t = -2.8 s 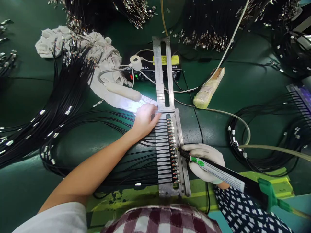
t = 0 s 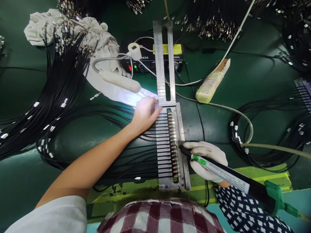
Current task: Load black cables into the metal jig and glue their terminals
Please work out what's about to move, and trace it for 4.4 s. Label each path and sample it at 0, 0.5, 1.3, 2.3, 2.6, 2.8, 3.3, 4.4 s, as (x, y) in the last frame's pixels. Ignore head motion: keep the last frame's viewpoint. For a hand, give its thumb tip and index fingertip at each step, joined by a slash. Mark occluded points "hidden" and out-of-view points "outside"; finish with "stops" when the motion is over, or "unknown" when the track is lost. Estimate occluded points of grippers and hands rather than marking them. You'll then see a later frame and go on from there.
black glue dispenser syringe: (231, 176) (236, 188) (234, 188) (233, 182) (235, 185) (244, 200) (235, 191) (235, 191)
right hand: (190, 160)/(190, 154) (193, 167)/(194, 163) (192, 167)/(193, 163) (191, 164)/(192, 159) (193, 166)/(194, 161) (195, 173)/(197, 167) (191, 170)/(192, 166) (191, 170)/(192, 165)

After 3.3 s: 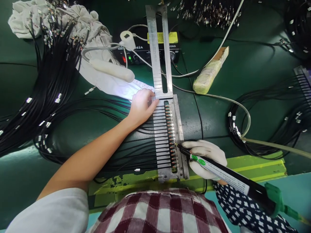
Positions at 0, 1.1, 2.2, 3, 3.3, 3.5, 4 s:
black glue dispenser syringe: (231, 177) (231, 176) (234, 184) (235, 184) (233, 182) (234, 182) (235, 193)
right hand: (189, 160)/(190, 155) (189, 160)/(190, 155) (191, 164)/(192, 161) (192, 164)/(193, 161) (190, 164)/(191, 159) (190, 164)/(192, 159) (190, 170)/(192, 167)

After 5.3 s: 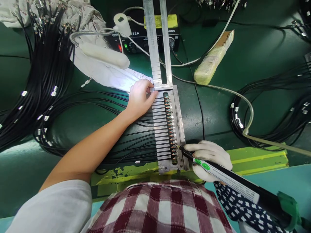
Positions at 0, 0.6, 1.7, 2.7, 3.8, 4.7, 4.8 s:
black glue dispenser syringe: (238, 184) (238, 184) (240, 192) (242, 193) (239, 198) stops
right hand: (193, 162)/(193, 159) (193, 162)/(194, 159) (195, 166)/(194, 164) (196, 166)/(196, 165) (194, 171)/(194, 168) stops

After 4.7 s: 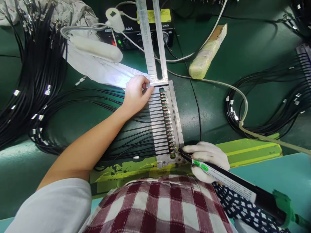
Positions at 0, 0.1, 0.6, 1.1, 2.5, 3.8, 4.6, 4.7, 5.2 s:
black glue dispenser syringe: (236, 184) (235, 184) (234, 180) (235, 189) (236, 189) (236, 198) (237, 199) (237, 200) (236, 197)
right hand: (193, 162)/(193, 161) (193, 162)/(192, 161) (191, 160)/(192, 157) (192, 166)/(192, 164) (192, 167)/(192, 164) (190, 174)/(191, 169) (192, 178)/(192, 170) (192, 177)/(192, 171) (191, 174)/(192, 169)

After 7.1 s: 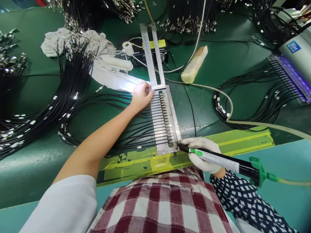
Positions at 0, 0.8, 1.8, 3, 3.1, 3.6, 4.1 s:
black glue dispenser syringe: (225, 162) (303, 98) (230, 93) hidden hidden (193, 44) (193, 44)
tape-wrapped syringe sheath: (194, 65) (195, 77) (179, 121) hidden hidden (197, 71) (197, 71)
left hand: (153, 91)/(150, 89) (181, 90)/(187, 72) (164, 141)/(166, 123) (148, 131)/(150, 130) (148, 131)/(150, 129) (150, 143)/(153, 139) (156, 168)/(160, 147)
right hand: (189, 152)/(189, 148) outside/(290, 83) (224, 104)/(199, 90) (146, 25)/(153, 15) (141, 19)/(148, 11) (174, 146)/(167, 142) (182, 146)/(179, 136)

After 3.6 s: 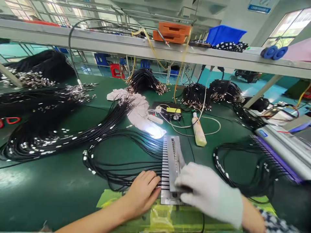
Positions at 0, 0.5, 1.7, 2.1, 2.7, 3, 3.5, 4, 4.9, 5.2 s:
hinged metal cable jig: (173, 168) (173, 167) hidden (267, 163) (239, 136) (232, 128) (227, 128) stops
looped bunch of black cables: (119, 161) (119, 161) hidden (197, 163) (199, 138) (200, 132) stops
silver UV curing lamp: (289, 149) (289, 149) (289, 149) (289, 149) (289, 149) (289, 149) (302, 155) (277, 148) (236, 120) (235, 122)
left hand: (157, 185)/(160, 182) (155, 221)/(162, 195) unknown
right hand: (182, 189)/(177, 183) (185, 199)/(183, 186) unknown

